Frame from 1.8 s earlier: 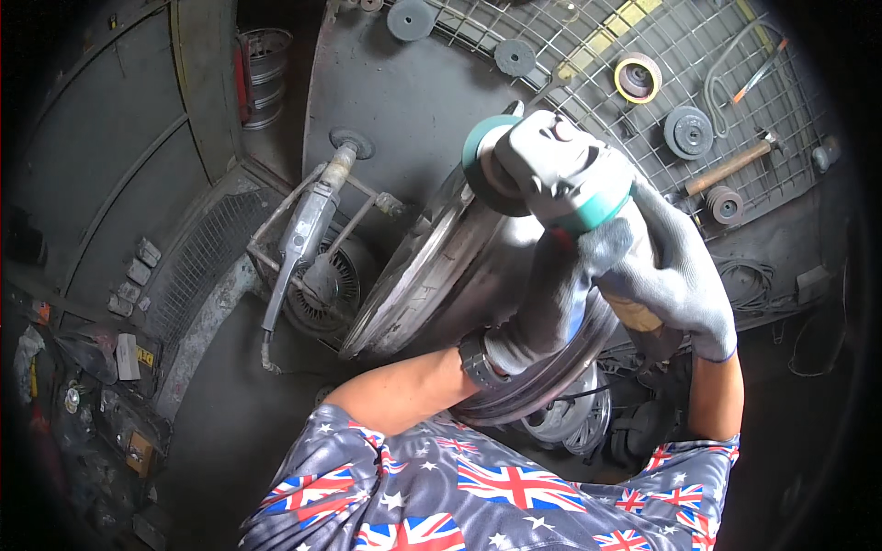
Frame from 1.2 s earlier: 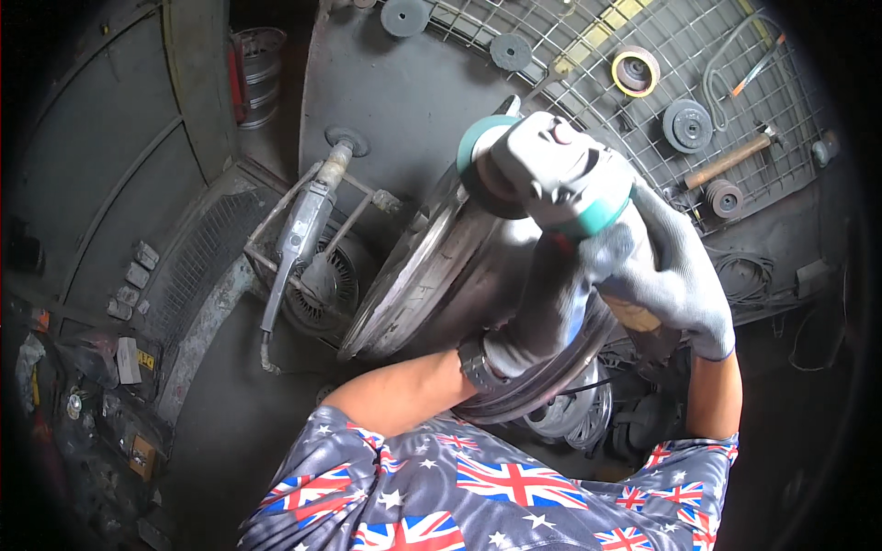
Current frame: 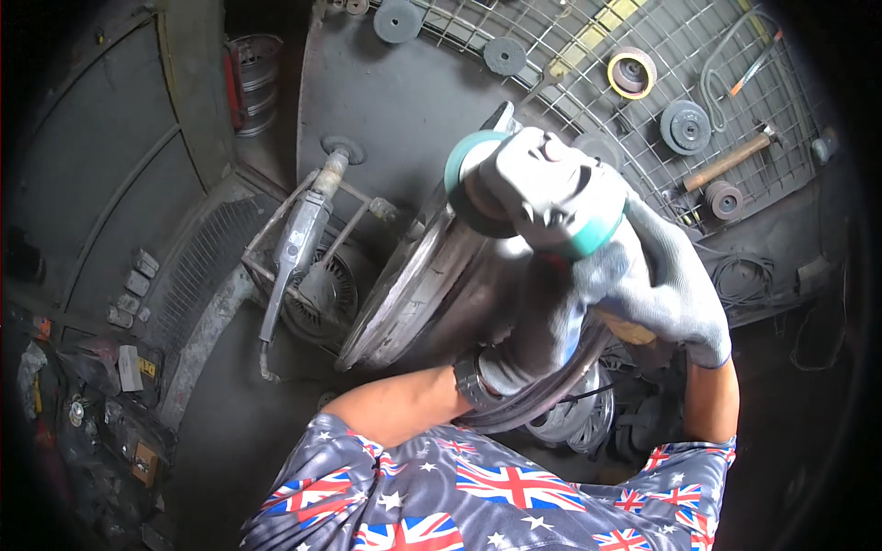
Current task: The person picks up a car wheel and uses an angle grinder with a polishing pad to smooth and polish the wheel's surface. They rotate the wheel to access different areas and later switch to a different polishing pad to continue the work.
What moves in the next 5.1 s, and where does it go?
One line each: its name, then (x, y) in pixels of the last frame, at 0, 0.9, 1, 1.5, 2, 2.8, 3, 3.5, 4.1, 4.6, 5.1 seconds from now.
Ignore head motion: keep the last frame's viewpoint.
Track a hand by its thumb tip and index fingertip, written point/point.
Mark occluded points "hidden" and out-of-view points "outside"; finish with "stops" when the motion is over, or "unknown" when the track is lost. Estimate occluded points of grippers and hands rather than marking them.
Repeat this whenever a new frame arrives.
green and silver angle grinder: (572, 214) (574, 202) (567, 225) (569, 193) (569, 231) (571, 220) (564, 241) (573, 222) (584, 197) (650, 363) (617, 495)
left hand: (612, 261)/(614, 243) (599, 253)/(612, 236) (595, 262)/(613, 247) (603, 254)/(610, 230) (597, 270)/(609, 238) (602, 287)/(611, 249) (601, 300)/(603, 251) (595, 287)/(602, 240) (589, 247)/(614, 227) (658, 422)/(661, 372) outside/(561, 486)
right hand: (611, 293)/(598, 181) (609, 291)/(596, 177) (606, 302)/(596, 183) (610, 290)/(594, 172) (608, 304)/(599, 180) (609, 308)/(603, 185) (609, 306)/(600, 187) (605, 299)/(595, 191) (611, 276)/(603, 174) (579, 448)/(636, 374) (594, 532)/(599, 476)

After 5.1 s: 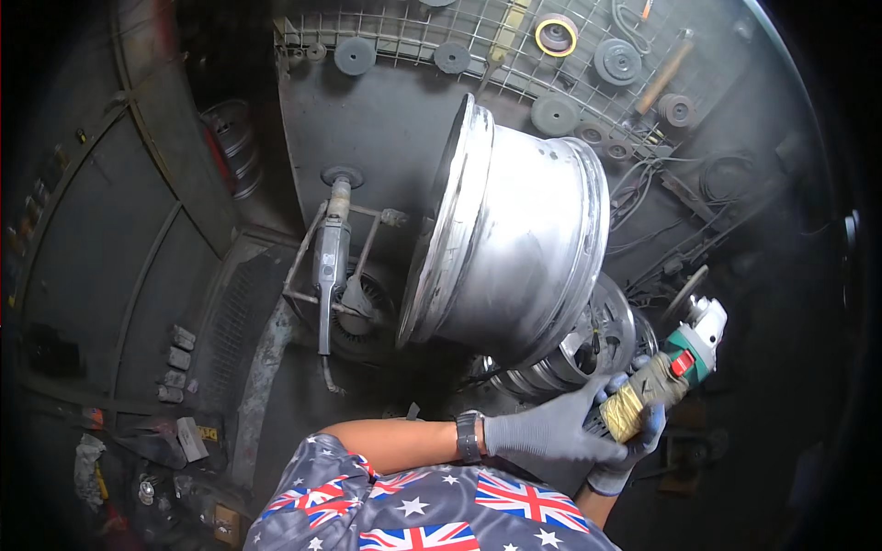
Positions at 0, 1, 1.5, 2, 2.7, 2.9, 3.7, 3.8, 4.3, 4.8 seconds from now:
green and silver angle grinder: (668, 369) outside (400, 497) (399, 479) (566, 484) (590, 490) (612, 506) (615, 507) (653, 501) (659, 466)
left hand: (619, 448)/(619, 382) outside (329, 546)/(357, 527) (334, 457)/(347, 443) (536, 464)/(540, 478) (568, 488)/(571, 488) (591, 525)/(572, 503) (593, 526)/(573, 504) (580, 546)/(597, 516) (595, 499)/(601, 473)
right hand: (663, 409)/(648, 362) outside (360, 526)/(416, 478) (368, 493)/(396, 472) (504, 510)/(531, 476) (530, 521)/(558, 483) (568, 539)/(567, 493) (572, 541)/(569, 494) (620, 531)/(616, 482) (645, 472)/(644, 460)

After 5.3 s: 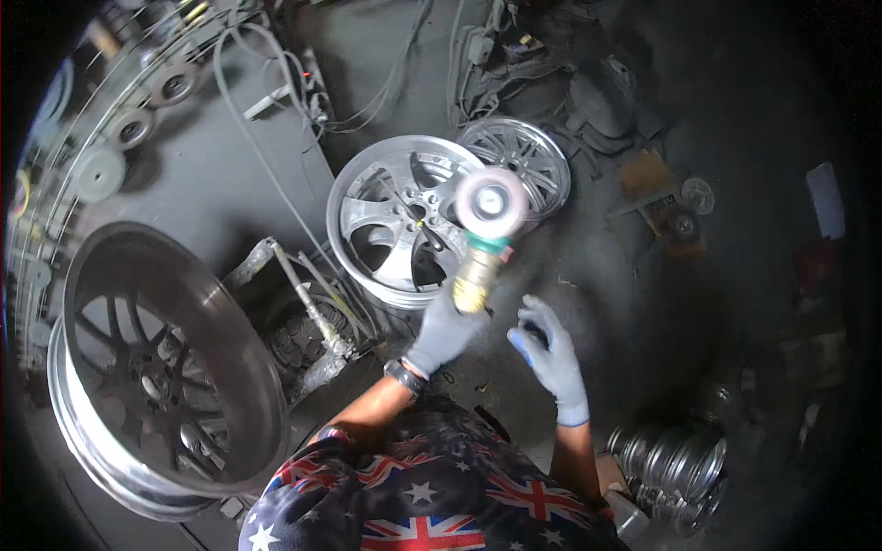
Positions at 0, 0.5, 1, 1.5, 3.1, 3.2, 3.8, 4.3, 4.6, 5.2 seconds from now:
green and silver angle grinder: (482, 248) (414, 196) (413, 198) (414, 198) (458, 171) stops
left hand: (484, 312)/(467, 287) (418, 240)/(406, 238) (418, 241)/(402, 240) (412, 241)/(386, 231) (542, 196)/(541, 205) (554, 164)/(553, 171) (517, 144)/(513, 148) (487, 74)/(481, 77) stops
right hand: (515, 337)/(526, 307) (530, 389)/(536, 382) (540, 391)/(538, 389) (565, 382)/(562, 380) (661, 189)/(655, 188) (657, 151)/(652, 149) outside outside outside outside

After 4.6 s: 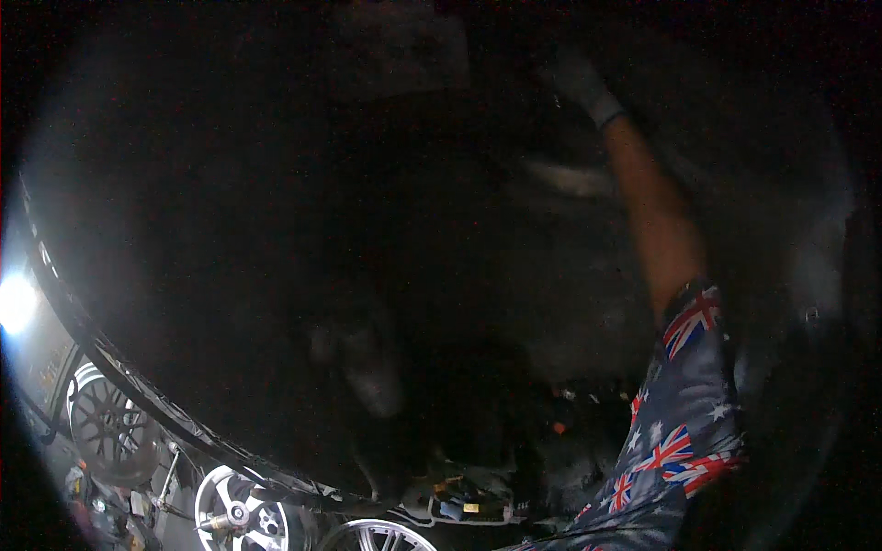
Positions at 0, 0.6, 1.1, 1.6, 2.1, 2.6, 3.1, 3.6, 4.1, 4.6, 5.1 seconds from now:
pack of flap discs in green wrapper: hidden hidden (496, 170) outside outside outside outside outside outside outside outside
left hand: (361, 483)/(354, 481) (361, 484)/(352, 480) (354, 496)/(346, 486) outside/(338, 549) outside outside outside outside outside outside outside
right hand: (547, 71)/(547, 56) (546, 74)/(544, 59) (471, 214)/(499, 126) (429, 522)/(391, 530) outside outside outside outside outside outside outside

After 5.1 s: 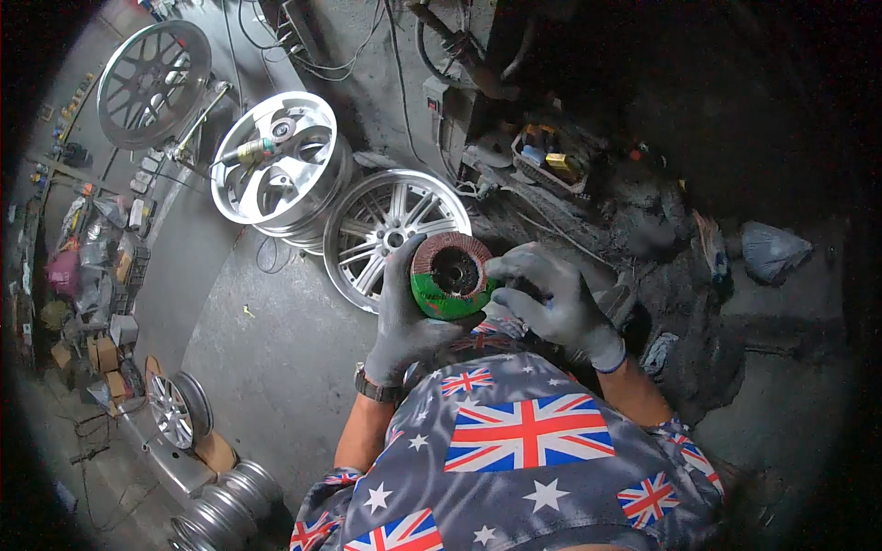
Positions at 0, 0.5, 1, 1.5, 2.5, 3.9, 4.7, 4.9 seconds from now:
pack of flap discs in green wrapper: (451, 275) (459, 275) (456, 268) (447, 309) (459, 352) (441, 340) (487, 287) (427, 261)
left hand: (474, 316)/(422, 239) (473, 310)/(434, 235) (467, 311)/(450, 235) (453, 338)/(477, 265) (435, 340)/(495, 290) (431, 395)/(424, 284) (494, 333)/(457, 244) (474, 307)/(402, 239)
right hand: (504, 294)/(500, 277) (500, 298)/(502, 285) (511, 281)/(483, 253) (482, 305)/(463, 292) (480, 338)/(461, 328) (538, 231)/(540, 231) (583, 202)/(562, 209) (604, 206)/(591, 206)

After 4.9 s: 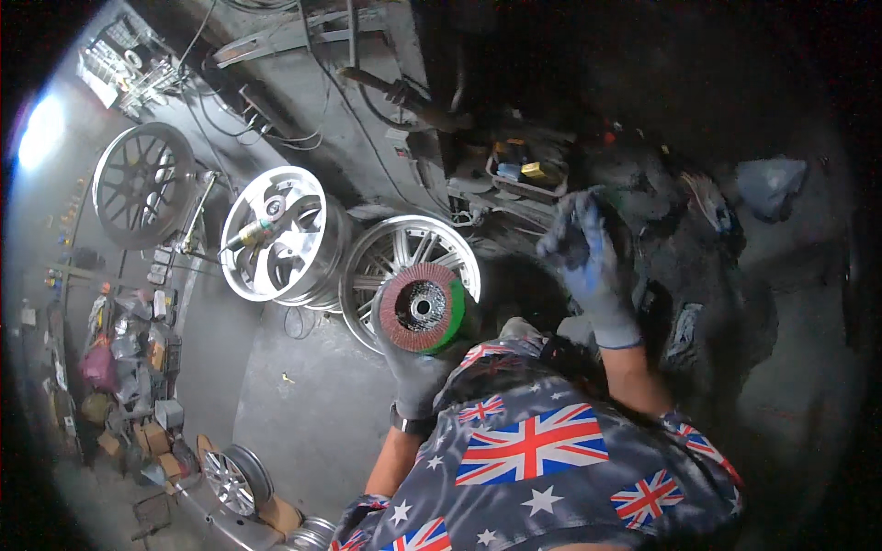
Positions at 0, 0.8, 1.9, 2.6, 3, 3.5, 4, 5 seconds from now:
pack of flap discs in green wrapper: (420, 307) (462, 290) (392, 282) (521, 240) (587, 117) outside hidden hidden
single flap disc: hidden hidden (568, 227) (550, 216) (617, 95) (543, 99) (511, 139) (426, 251)
left hand: (472, 339)/(394, 292) (478, 310)/(418, 266) (421, 301)/(369, 265) (483, 213)/(519, 211) (559, 81)/(591, 97) (554, 106)/(551, 91) (429, 197)/(448, 197) (411, 268)/(417, 244)
right hand: (569, 212)/(561, 213) (461, 326)/(476, 288) (588, 259)/(572, 233) (543, 286)/(555, 229) (570, 162)/(619, 109) unknown

